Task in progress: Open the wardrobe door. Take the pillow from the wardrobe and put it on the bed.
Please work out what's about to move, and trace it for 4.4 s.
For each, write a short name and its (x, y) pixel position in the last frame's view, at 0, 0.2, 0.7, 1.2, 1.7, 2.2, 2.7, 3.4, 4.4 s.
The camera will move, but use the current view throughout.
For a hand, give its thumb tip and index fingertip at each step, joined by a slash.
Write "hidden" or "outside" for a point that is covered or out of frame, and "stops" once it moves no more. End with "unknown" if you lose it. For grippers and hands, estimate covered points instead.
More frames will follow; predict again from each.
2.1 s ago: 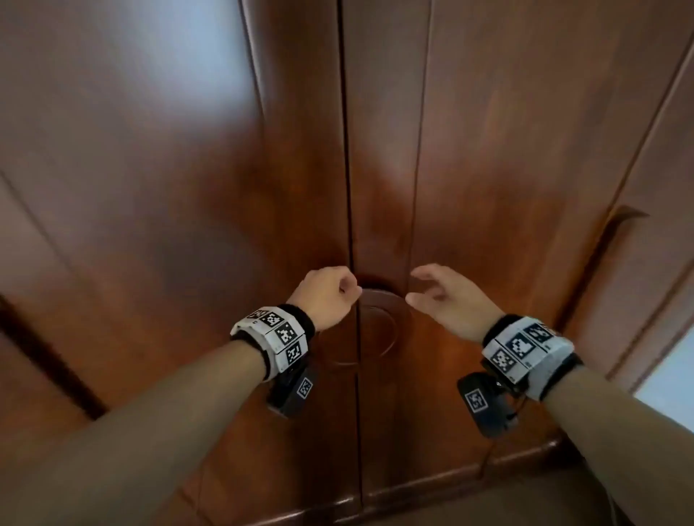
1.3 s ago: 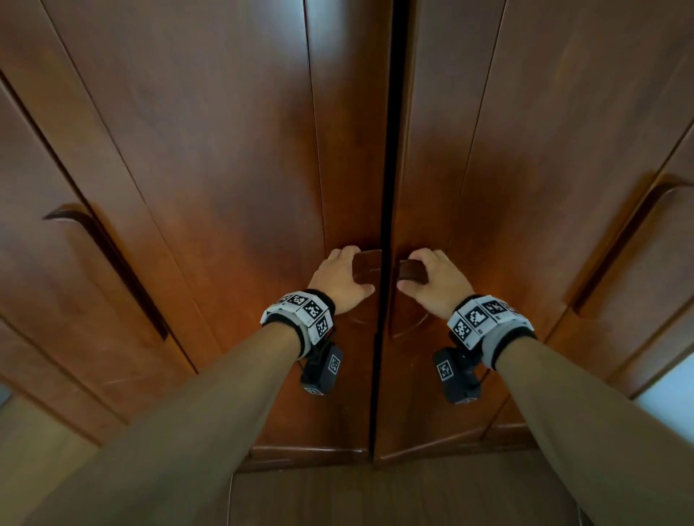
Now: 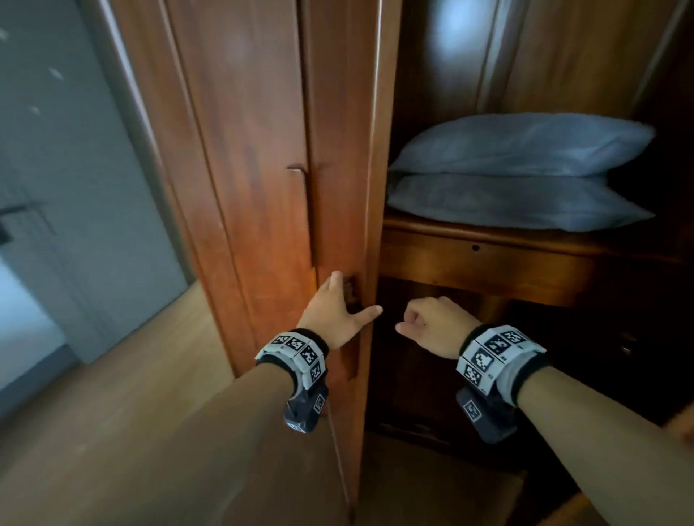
brown wooden wardrobe door: (349, 239) (302, 241) (254, 258) (288, 236) hidden hidden hidden hidden hidden
gray pillow: (523, 145) (523, 145) (523, 145) (523, 145) (523, 145) (523, 145) (523, 145) (523, 145) (504, 158)
left hand: (381, 306)/(351, 288) (318, 304)/(300, 291) (246, 318)/(216, 307) (460, 283)/(469, 271) outside outside outside (603, 178)/(606, 172) (461, 145)/(435, 148)
right hand: (397, 324)/(405, 327) (342, 337)/(323, 308) (269, 352)/(256, 316) (527, 334)/(526, 322) (690, 408)/outside outside outside (617, 205)/(636, 195) (552, 160)/(588, 156)

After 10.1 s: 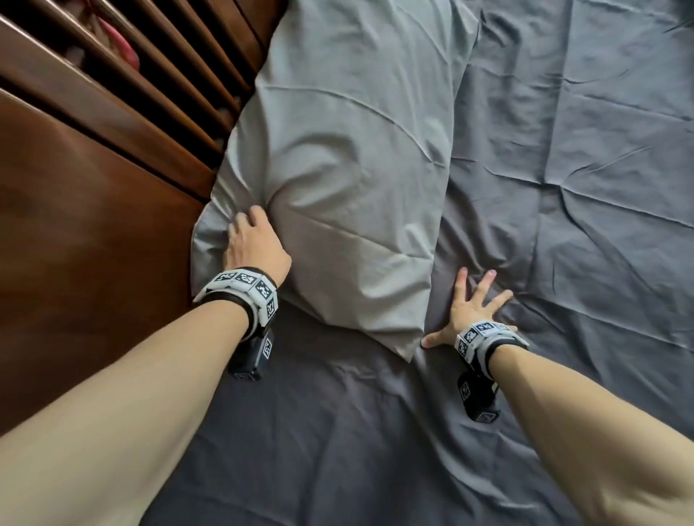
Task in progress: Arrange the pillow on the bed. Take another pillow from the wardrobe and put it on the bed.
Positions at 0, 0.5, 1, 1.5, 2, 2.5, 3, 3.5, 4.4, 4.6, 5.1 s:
gray pillow: (347, 152) (347, 519) stops
left hand: (273, 250)/(259, 223) (277, 459)/(264, 417) outside unknown
right hand: (418, 350)/(462, 269) (421, 362)/(457, 306) outside unknown

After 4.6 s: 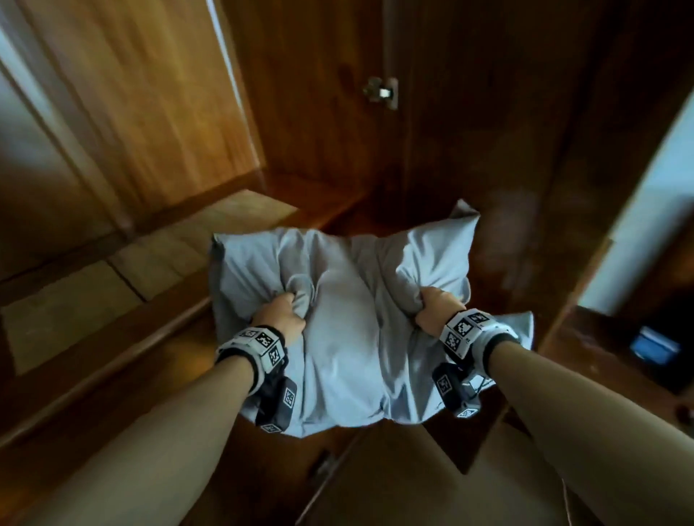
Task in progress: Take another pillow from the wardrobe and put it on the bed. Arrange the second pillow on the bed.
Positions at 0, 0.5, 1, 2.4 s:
gray pillow: (358, 325) outside outside outside
left hand: (303, 322)/(299, 306) (501, 517)/(497, 498) outside outside
right hand: (420, 313)/(417, 301) outside outside outside

